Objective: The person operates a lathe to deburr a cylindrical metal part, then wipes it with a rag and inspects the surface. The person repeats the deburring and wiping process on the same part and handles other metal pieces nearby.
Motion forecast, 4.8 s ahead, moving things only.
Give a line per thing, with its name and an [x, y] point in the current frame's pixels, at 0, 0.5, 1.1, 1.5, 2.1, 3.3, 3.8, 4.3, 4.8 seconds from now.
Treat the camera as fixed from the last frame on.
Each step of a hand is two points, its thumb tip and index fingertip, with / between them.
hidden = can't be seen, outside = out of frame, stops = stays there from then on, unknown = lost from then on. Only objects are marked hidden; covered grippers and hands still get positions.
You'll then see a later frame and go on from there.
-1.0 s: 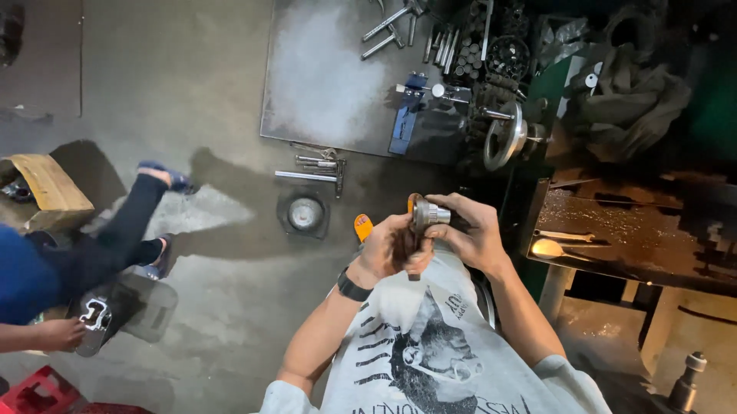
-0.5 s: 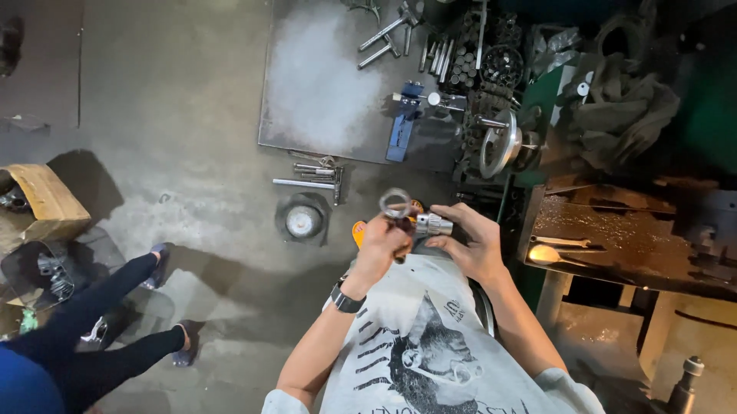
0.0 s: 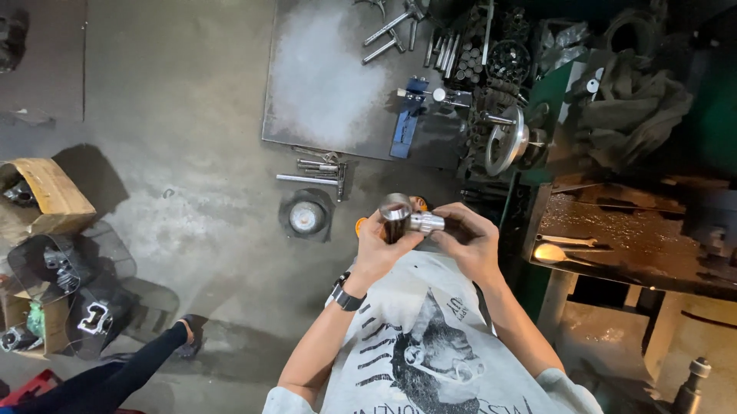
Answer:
steel connecting rod: [395, 219] [397, 227] [402, 233] [405, 231] [410, 202] [432, 226] [439, 222] [444, 213] [434, 222]
shiny cylindrical metal pin: [428, 222] [423, 213] [420, 216] [419, 214] [430, 193] [445, 215] [443, 204] [455, 218] [444, 219]
left hand: [417, 229]/[409, 207] [394, 217]/[398, 192] [407, 224]/[406, 197] [408, 224]/[407, 197] [414, 205]/[410, 185] [436, 227]/[432, 208] [444, 228]/[436, 214] [442, 222]/[447, 213] [425, 227]/[434, 214]
right hand: [431, 231]/[435, 213] [428, 223]/[434, 206] [424, 224]/[427, 206] [424, 220]/[424, 206] [433, 202]/[437, 188] [473, 198]/[444, 207] [483, 186]/[452, 208] [487, 190]/[464, 198] [459, 190]/[451, 212]

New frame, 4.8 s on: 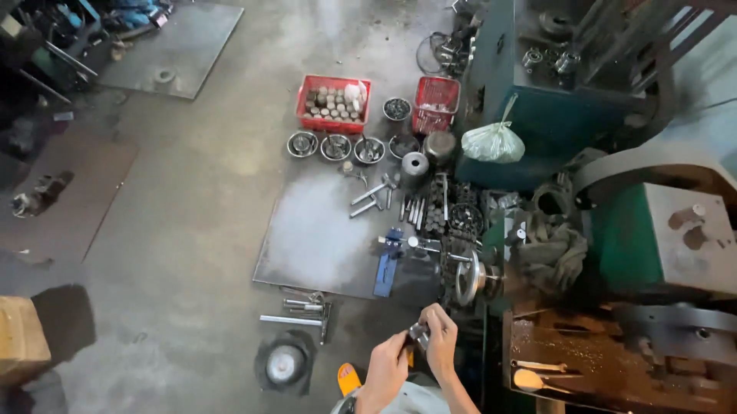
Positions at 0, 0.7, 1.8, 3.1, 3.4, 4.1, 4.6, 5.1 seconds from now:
steel connecting rod: [415, 340] [404, 355] [390, 324] [397, 325] [409, 320] [412, 334] [398, 337] [403, 358]
shiny cylindrical metal pin: [421, 336] [409, 346] [392, 313] [394, 340] [401, 341] [404, 333] [396, 339] [401, 340]
left hand: [407, 347]/[414, 335] [406, 362]/[404, 363] [382, 339]/[388, 317] [364, 319]/[372, 282] [366, 320]/[383, 288] [378, 308]/[391, 290] [363, 326]/[372, 290] [356, 355]/[375, 313]
right hand: [431, 309]/[427, 329] [422, 325]/[416, 345] [408, 302]/[403, 324] [413, 323]/[408, 348] [413, 323]/[413, 349] [420, 323]/[422, 348] [412, 322]/[414, 351] [417, 330]/[417, 355]

